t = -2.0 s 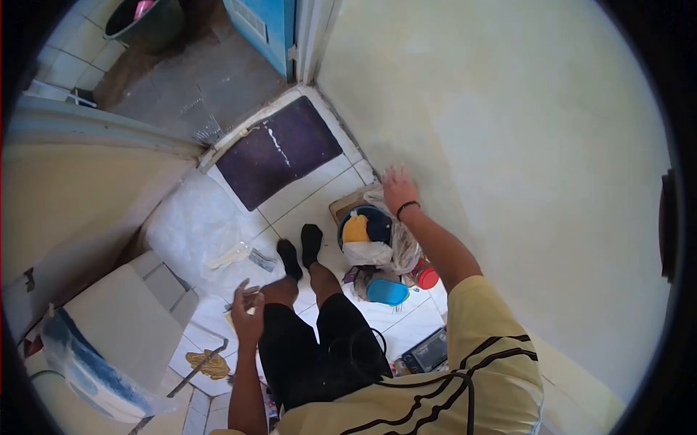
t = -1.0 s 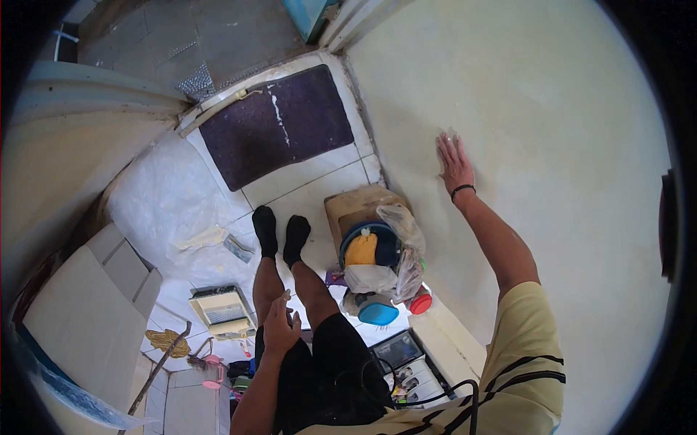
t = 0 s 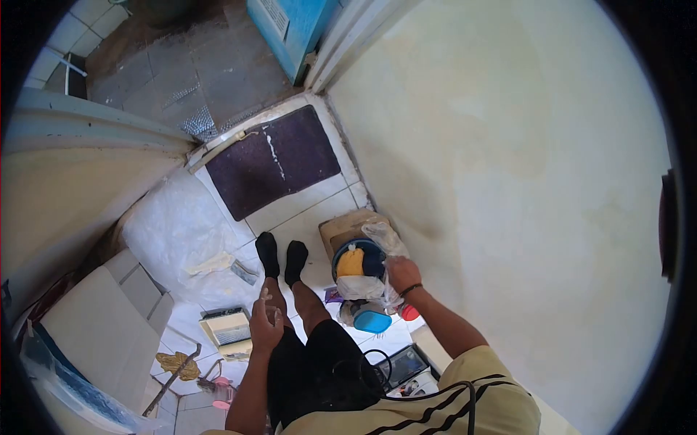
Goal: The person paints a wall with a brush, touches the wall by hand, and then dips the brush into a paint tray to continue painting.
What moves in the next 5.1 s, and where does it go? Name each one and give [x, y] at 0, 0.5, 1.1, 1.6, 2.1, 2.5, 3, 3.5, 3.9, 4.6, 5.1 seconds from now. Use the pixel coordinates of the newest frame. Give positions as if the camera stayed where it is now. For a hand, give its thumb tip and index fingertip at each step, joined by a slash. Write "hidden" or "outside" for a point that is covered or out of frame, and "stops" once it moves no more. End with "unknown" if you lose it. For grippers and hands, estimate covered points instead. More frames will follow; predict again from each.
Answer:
left hand: [277, 311]/[266, 290] [297, 324]/[288, 304] stops
right hand: [390, 265]/[390, 263] [427, 204]/[425, 179] [429, 204]/[427, 176] [428, 203]/[426, 176] [416, 179]/[415, 150] [417, 160]/[417, 129] [412, 161]/[409, 135] [413, 162]/[409, 137] [416, 159]/[416, 130] [422, 154]/[422, 121] [423, 153]/[423, 117]

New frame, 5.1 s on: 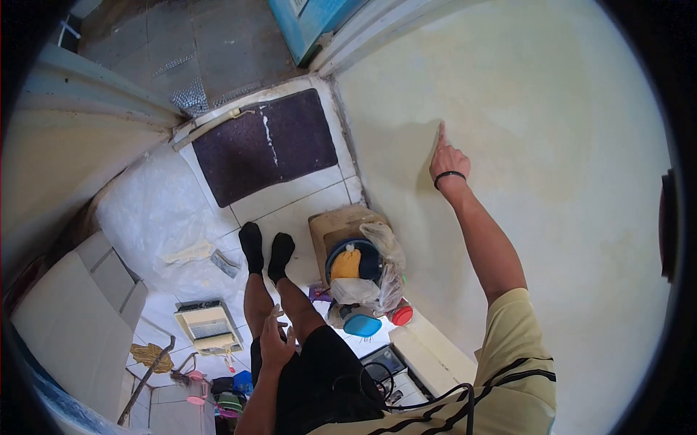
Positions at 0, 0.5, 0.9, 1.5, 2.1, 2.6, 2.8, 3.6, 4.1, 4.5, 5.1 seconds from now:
right hand: [443, 158]/[449, 120] [455, 148]/[466, 108] [454, 135]/[458, 96] [460, 141]/[470, 101] [470, 144]/[483, 104] [473, 131]/[489, 89] [481, 119]/[503, 82] [486, 107]/[499, 67] [452, 69]/[450, 37] [432, 65]/[428, 40] [440, 74]/[430, 48]

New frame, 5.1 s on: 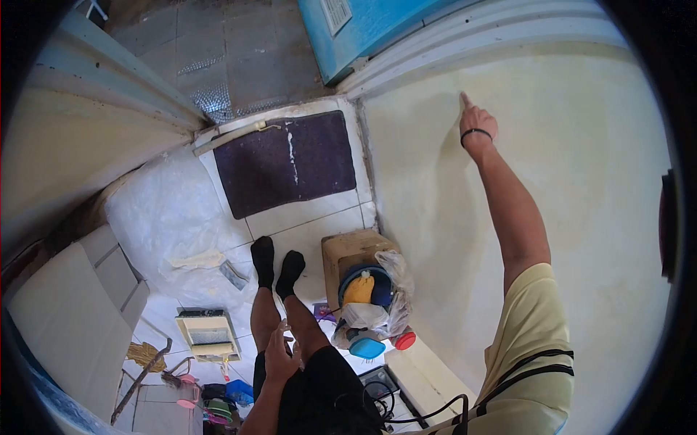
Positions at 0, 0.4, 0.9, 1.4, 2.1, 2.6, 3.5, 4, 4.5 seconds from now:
left hand: [295, 344]/[284, 320] [294, 346]/[282, 322] [291, 356]/[280, 334] [377, 398]/[384, 368] unknown
right hand: [471, 117]/[464, 90] [467, 130]/[462, 105] [385, 307]/[383, 299] [388, 365]/[388, 355] [346, 368]/[347, 361] [406, 361]/[428, 350] [583, 408]/[589, 418] [588, 388]/[598, 396] unknown

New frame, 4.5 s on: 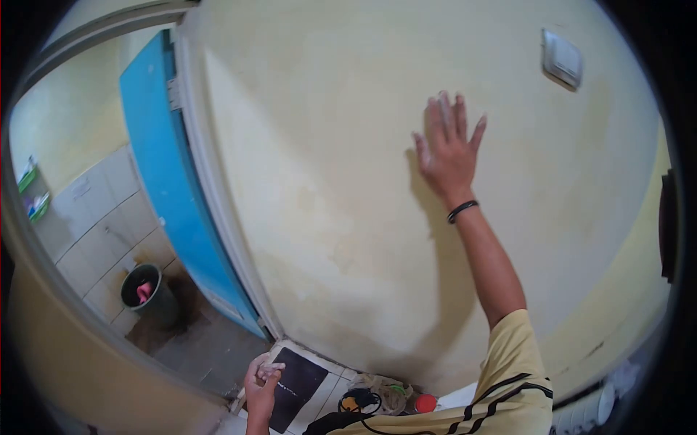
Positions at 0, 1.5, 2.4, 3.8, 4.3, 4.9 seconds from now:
left hand: [278, 373]/[267, 356] [241, 407]/[230, 393] [215, 425]/[205, 414] unknown
right hand: [418, 137]/[431, 103] [397, 180]/[393, 154] unknown

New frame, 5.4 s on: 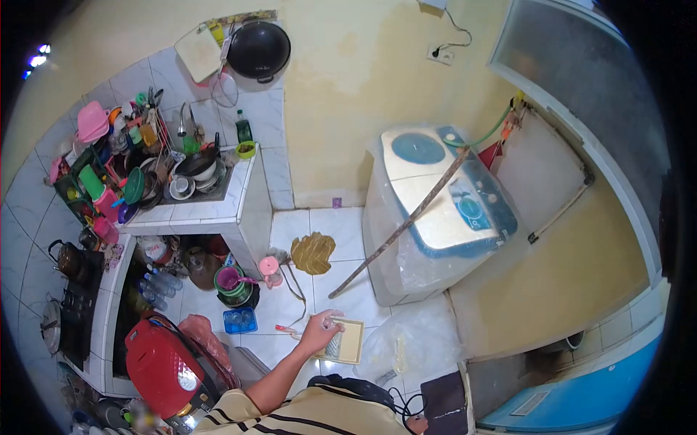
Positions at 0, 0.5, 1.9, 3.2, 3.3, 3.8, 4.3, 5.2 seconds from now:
small paintbrush with red-tipped white handle: [297, 336] [297, 336] [297, 336] [297, 336] [297, 336] [299, 338] [306, 339] [321, 324]
left hand: [340, 326]/[342, 315] [355, 337]/[361, 327] [344, 325]/[344, 315] [302, 362]/[295, 350] [299, 365]/[291, 353] [291, 365]/[278, 356] [290, 363]/[278, 354] [293, 359]/[283, 348]
right hand: [411, 413]/[412, 415] [416, 406]/[413, 415] [408, 418]/[414, 413] [315, 338]/[316, 334] [302, 337]/[304, 331] [296, 341]/[298, 338] [308, 342]/[306, 339] [319, 323]/[321, 326]

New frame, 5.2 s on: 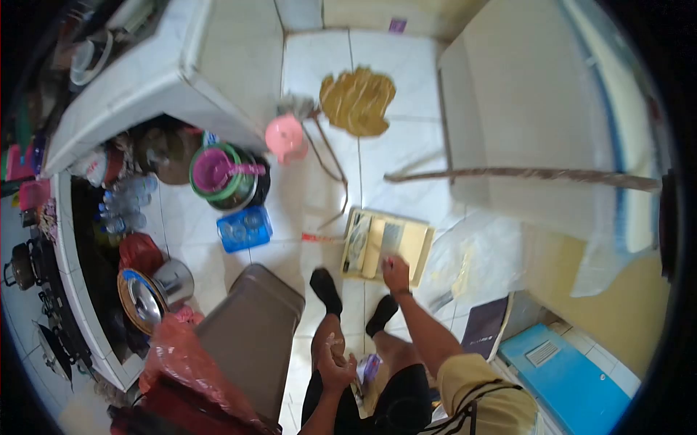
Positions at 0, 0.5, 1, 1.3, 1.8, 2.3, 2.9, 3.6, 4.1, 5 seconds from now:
small paintbrush with red-tipped white handle: [388, 259] [593, 248] hidden hidden hidden hidden hidden hidden hidden hidden
left hand: [349, 354]/[332, 335] [262, 317]/[227, 289] [303, 7]/outside unknown
right hand: [384, 258]/[387, 262] [583, 302]/[590, 288] unknown

